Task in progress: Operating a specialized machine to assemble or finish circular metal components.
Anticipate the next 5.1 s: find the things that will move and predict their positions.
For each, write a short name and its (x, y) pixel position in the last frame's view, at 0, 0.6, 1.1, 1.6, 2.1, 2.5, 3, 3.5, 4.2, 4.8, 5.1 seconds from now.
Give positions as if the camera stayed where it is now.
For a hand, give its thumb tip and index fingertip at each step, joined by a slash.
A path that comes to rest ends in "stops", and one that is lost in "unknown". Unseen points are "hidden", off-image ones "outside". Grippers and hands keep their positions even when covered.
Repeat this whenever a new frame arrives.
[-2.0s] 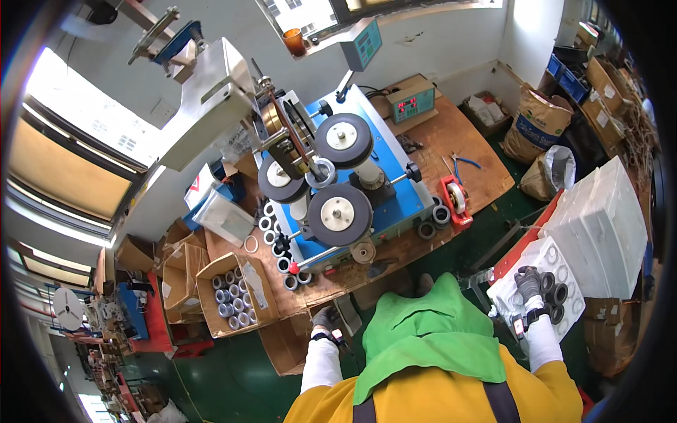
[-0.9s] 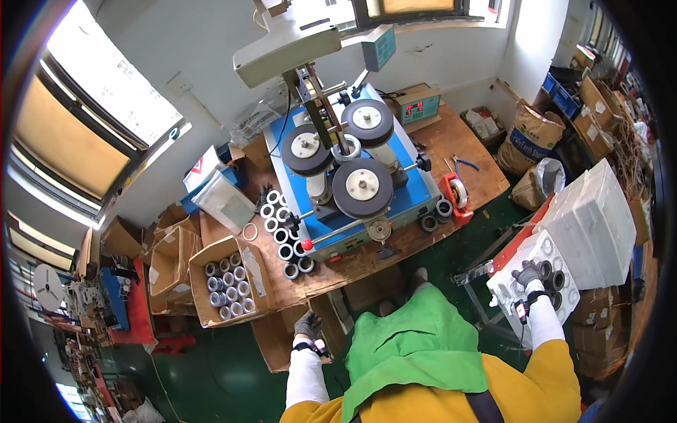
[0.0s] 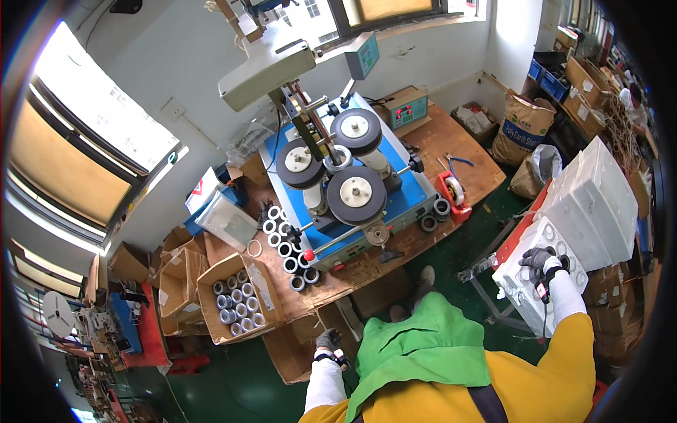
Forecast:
left hand: (332, 327)/(334, 328) (331, 329)/(334, 330) (333, 329)/(335, 330) (336, 329)/(339, 328) (337, 328)/(339, 329) (340, 325)/(341, 325) (340, 321)/(342, 321) (341, 321)/(343, 321) (342, 321)/(343, 321) (328, 269)/(332, 267) (335, 263)/(340, 259)

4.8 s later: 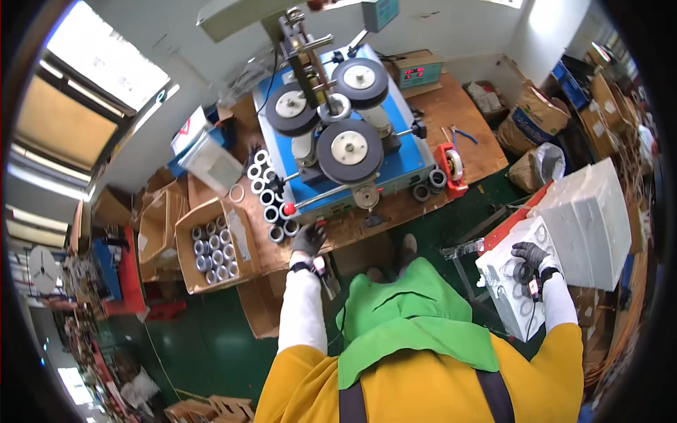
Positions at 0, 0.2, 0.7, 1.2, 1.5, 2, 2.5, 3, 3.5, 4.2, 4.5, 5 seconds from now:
tape-wrapped metal ring: (334, 108) (334, 108) (334, 108) (334, 108) (334, 108) (334, 108) (334, 108) (323, 119) (326, 116) (323, 127) (343, 144) (388, 209)
metal lever with red knob: (317, 198) (317, 198) (317, 198) (317, 198) (317, 198) (317, 198) (313, 205) (337, 245) stops
black roller wheel with white hub: (349, 149) (349, 149) (349, 149) (349, 149) (349, 149) (349, 149) (349, 149) (312, 189) stops
left hand: (305, 229)/(310, 227) (314, 223)/(320, 220) (313, 220)/(326, 220) (323, 252)/(323, 257) (310, 229)/(324, 226) (271, 238)/(278, 235) (308, 217)/(300, 208) (343, 276)/(335, 276) (324, 132)/(328, 131) (324, 127)/(327, 127) (348, 156)/(344, 147) (394, 219)/(389, 210)
right hand: (511, 251)/(510, 247) (507, 252)/(508, 248) (511, 255)/(509, 250) (502, 246)/(502, 237) (508, 254)/(510, 248) (474, 201)/(473, 196) (351, 120)/(343, 130) (336, 132)/(336, 144) (336, 128)/(337, 137) (320, 114)/(322, 107) (357, 132)/(355, 132) (363, 178)/(367, 184)

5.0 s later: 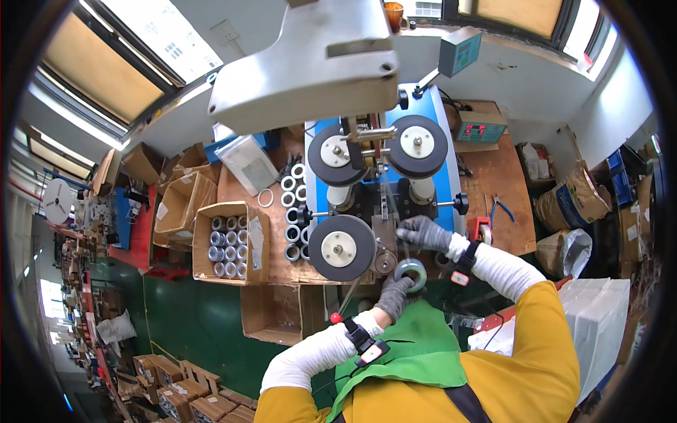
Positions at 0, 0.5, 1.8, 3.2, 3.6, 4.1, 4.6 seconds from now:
tape-wrapped metal ring: (409, 275) (346, 318) (283, 271) stops
dark metal ring: hidden hidden (518, 382) (394, 223) (386, 179) (379, 174) (380, 172)
left hand: (412, 283)/(411, 270) (357, 320)/(360, 317) (287, 275)/(285, 273) (252, 333)/(253, 332) (255, 260)/(264, 255) (362, 177)/(384, 190) (364, 166)/(383, 160)
right hand: (398, 234)/(399, 239) (456, 304)/(456, 309) (513, 373)/(529, 374) (399, 237)/(396, 203) (387, 192)/(396, 154) (377, 185)/(391, 147) (384, 188)/(386, 150)

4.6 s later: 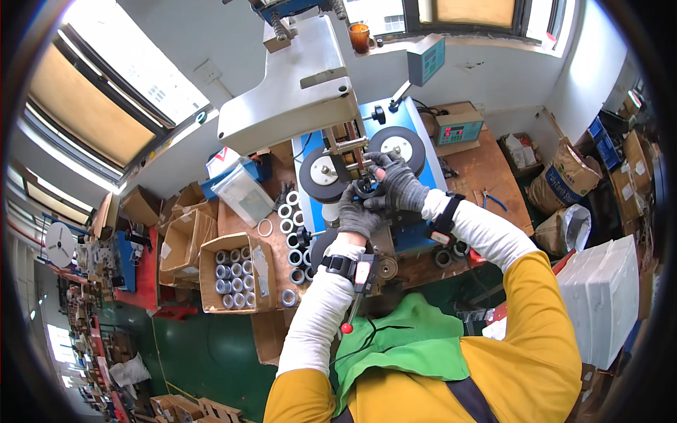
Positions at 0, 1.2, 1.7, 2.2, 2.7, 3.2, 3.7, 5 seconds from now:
metal lever with red knob: (357, 304) (338, 275) (341, 261) (340, 263) (338, 268) stops
black roller wheel with white hub: (332, 252) (367, 230) (376, 227) stops
left hand: (351, 183)/(368, 176) (324, 270)/(327, 277) (323, 246)/(324, 245) (321, 247)/(322, 241) (283, 285)/(278, 277) (270, 309)/(269, 304) (345, 267)/(349, 254) (361, 209)/(359, 200)
right hand: (372, 201)/(369, 166) (391, 189)/(378, 176) (449, 207)/(447, 184) (467, 226)/(466, 209) (375, 89)/(371, 71) (364, 92)/(363, 85) (382, 247)/(382, 245) (403, 197)/(400, 198)

